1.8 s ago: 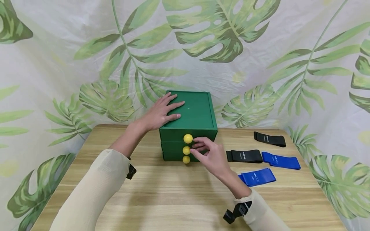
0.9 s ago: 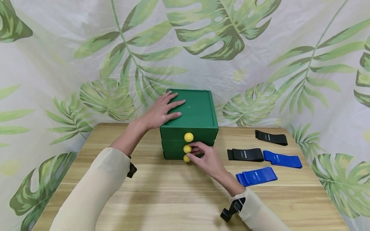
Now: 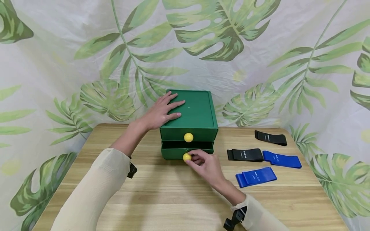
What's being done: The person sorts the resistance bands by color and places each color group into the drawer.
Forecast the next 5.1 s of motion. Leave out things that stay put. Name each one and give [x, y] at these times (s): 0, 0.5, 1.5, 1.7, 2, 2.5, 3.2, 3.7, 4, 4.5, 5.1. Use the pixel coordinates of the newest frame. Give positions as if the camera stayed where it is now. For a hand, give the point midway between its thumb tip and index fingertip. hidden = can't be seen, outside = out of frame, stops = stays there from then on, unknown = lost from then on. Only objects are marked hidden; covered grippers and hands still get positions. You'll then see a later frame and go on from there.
green drawer with yellow knob: [187, 152] [187, 161] [186, 170] stops
right hand: [180, 159] [179, 168] [179, 181] [181, 180] [191, 181] [216, 177] [243, 171] [254, 172] [257, 171] stops

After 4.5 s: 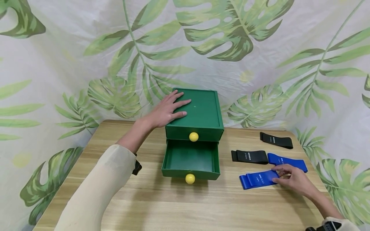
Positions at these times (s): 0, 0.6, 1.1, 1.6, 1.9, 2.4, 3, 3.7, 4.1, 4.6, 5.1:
blue resistance band: [259, 179] [259, 180] [259, 179] [259, 176] [256, 174] [253, 166] [246, 154] [220, 142] [203, 142] [184, 150] [184, 158]
right hand: [264, 174] [262, 175] [260, 169] [258, 164] [255, 161] [250, 153] [245, 141] [220, 130] [200, 132] [182, 141] [185, 151]

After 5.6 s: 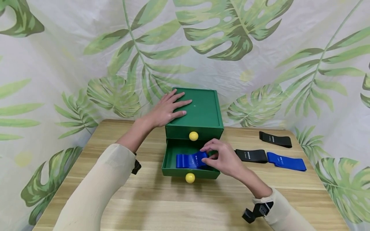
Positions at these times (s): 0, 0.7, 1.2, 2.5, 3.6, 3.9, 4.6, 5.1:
right hand: [195, 156] [204, 152] [220, 153] [261, 155] [287, 163] stops

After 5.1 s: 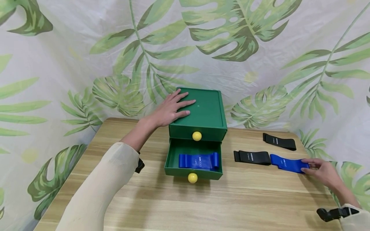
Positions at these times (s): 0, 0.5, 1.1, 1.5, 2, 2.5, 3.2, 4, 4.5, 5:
blue resistance band: [290, 165] [289, 163] [291, 157] [291, 154] [284, 150] [269, 153] [243, 154] [211, 147] [192, 144] [179, 150]
right hand: [292, 165] [291, 160] [293, 151] [291, 147] [283, 143] [270, 148] [246, 151] [211, 143] [190, 141] [176, 146]

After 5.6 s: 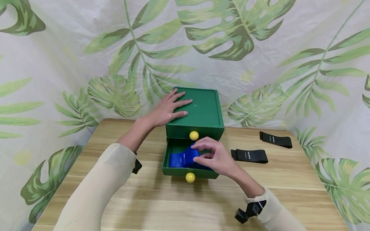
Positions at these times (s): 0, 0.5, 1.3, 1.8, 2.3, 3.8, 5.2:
green drawer with yellow knob: [190, 171] [190, 171] [190, 171] [190, 171] [190, 171] [191, 161] [192, 145]
right hand: [186, 153] [192, 155] [196, 162] [190, 179] [187, 182] [184, 169] [186, 150]

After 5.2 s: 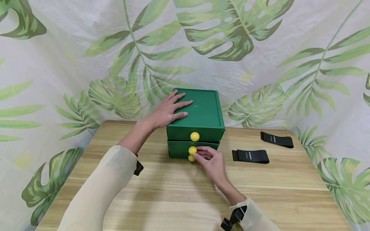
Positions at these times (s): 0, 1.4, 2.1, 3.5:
right hand: [187, 151] [188, 157] [185, 158] [185, 165]

